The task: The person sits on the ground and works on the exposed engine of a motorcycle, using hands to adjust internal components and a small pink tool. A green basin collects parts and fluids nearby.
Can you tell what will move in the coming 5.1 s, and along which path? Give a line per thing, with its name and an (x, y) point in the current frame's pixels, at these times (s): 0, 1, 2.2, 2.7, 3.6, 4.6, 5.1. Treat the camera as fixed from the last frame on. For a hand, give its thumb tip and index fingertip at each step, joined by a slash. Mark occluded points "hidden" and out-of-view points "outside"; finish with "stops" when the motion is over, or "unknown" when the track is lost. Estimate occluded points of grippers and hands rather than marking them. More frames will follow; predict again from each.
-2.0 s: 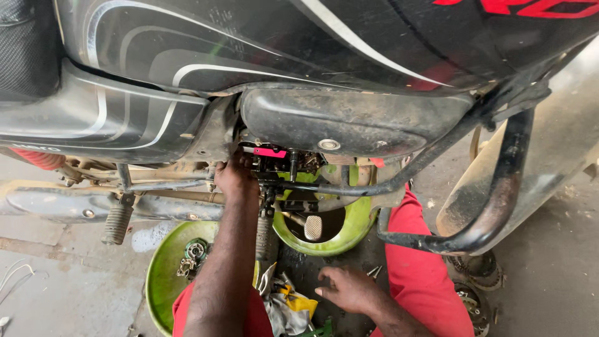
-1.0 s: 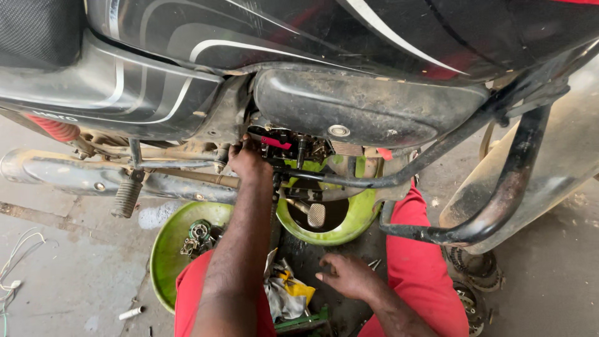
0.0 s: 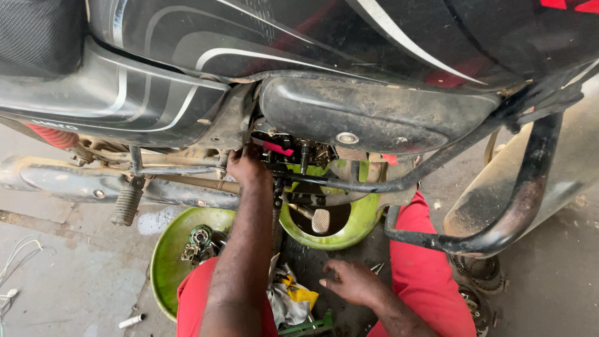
small pink-handled blade tool: (274, 148) (275, 143) (274, 155) (311, 280) (302, 299) (320, 279) (326, 273)
left hand: (248, 141)/(243, 137) (243, 138)/(240, 134) (243, 155)/(245, 147) (308, 245)/(306, 246) (285, 282)/(284, 270) (252, 147)/(253, 146) (255, 141)/(250, 138)
right hand: (321, 284)/(327, 272) (322, 283)/(327, 271) (325, 281)/(331, 271) (332, 260)/(328, 265) (325, 256)/(312, 280) (327, 274)/(336, 283) (324, 281)/(338, 283)

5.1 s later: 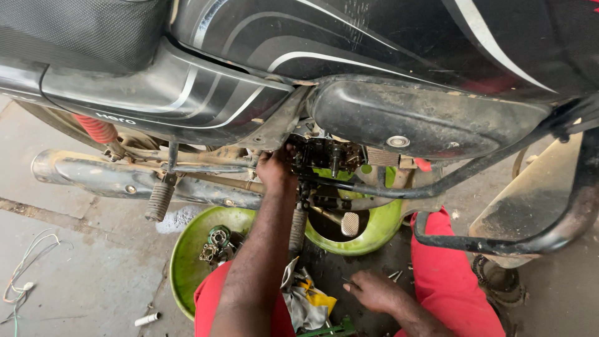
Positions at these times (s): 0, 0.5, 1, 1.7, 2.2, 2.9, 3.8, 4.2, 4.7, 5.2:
small pink-handled blade tool: (347, 280) hidden hidden hidden hidden (342, 292) (304, 188) hidden hidden hidden
left hand: (283, 145)/(279, 142) (284, 144)/(280, 140) (285, 145)/(283, 146) outside outside outside (274, 173)/(278, 173) (300, 173)/(283, 153) (294, 168)/(286, 148) (291, 167)/(285, 148)
right hand: (346, 288)/(359, 290) (344, 290)/(356, 291) (345, 289)/(359, 287) (342, 297)/(353, 293) (345, 301)/(354, 294) (343, 305)/(353, 297) (310, 190)/(302, 183) (298, 163)/(289, 148) (292, 159)/(288, 144) (291, 161)/(291, 147)

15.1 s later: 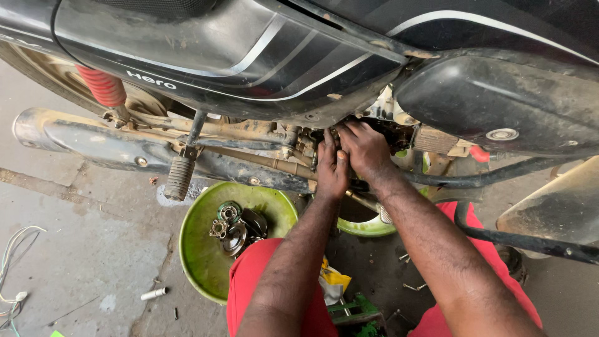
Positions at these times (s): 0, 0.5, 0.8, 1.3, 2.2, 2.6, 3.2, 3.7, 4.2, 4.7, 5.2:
small pink-handled blade tool: hidden hidden hidden hidden hidden hidden (332, 131) (340, 129) (340, 130) (350, 131) (351, 129)
left hand: (343, 149)/(325, 127) (343, 150)/(325, 128) (342, 150)/(324, 127) (341, 150)/(323, 128) (337, 148)/(319, 132) (340, 148)/(320, 130) (328, 131)/(332, 134) (327, 132)/(325, 132) (326, 131)/(323, 130) (322, 126)/(322, 133) (323, 125)/(322, 122)
right hand: (341, 136)/(339, 123) (341, 140)/(339, 124) (340, 139)/(338, 125) (340, 144)/(337, 127) (340, 141)/(335, 133) (335, 140)/(337, 133) (341, 137)/(341, 131) (346, 134)/(344, 127) (347, 134)/(345, 128) (353, 198)/(356, 191) (433, 252)/(437, 249)

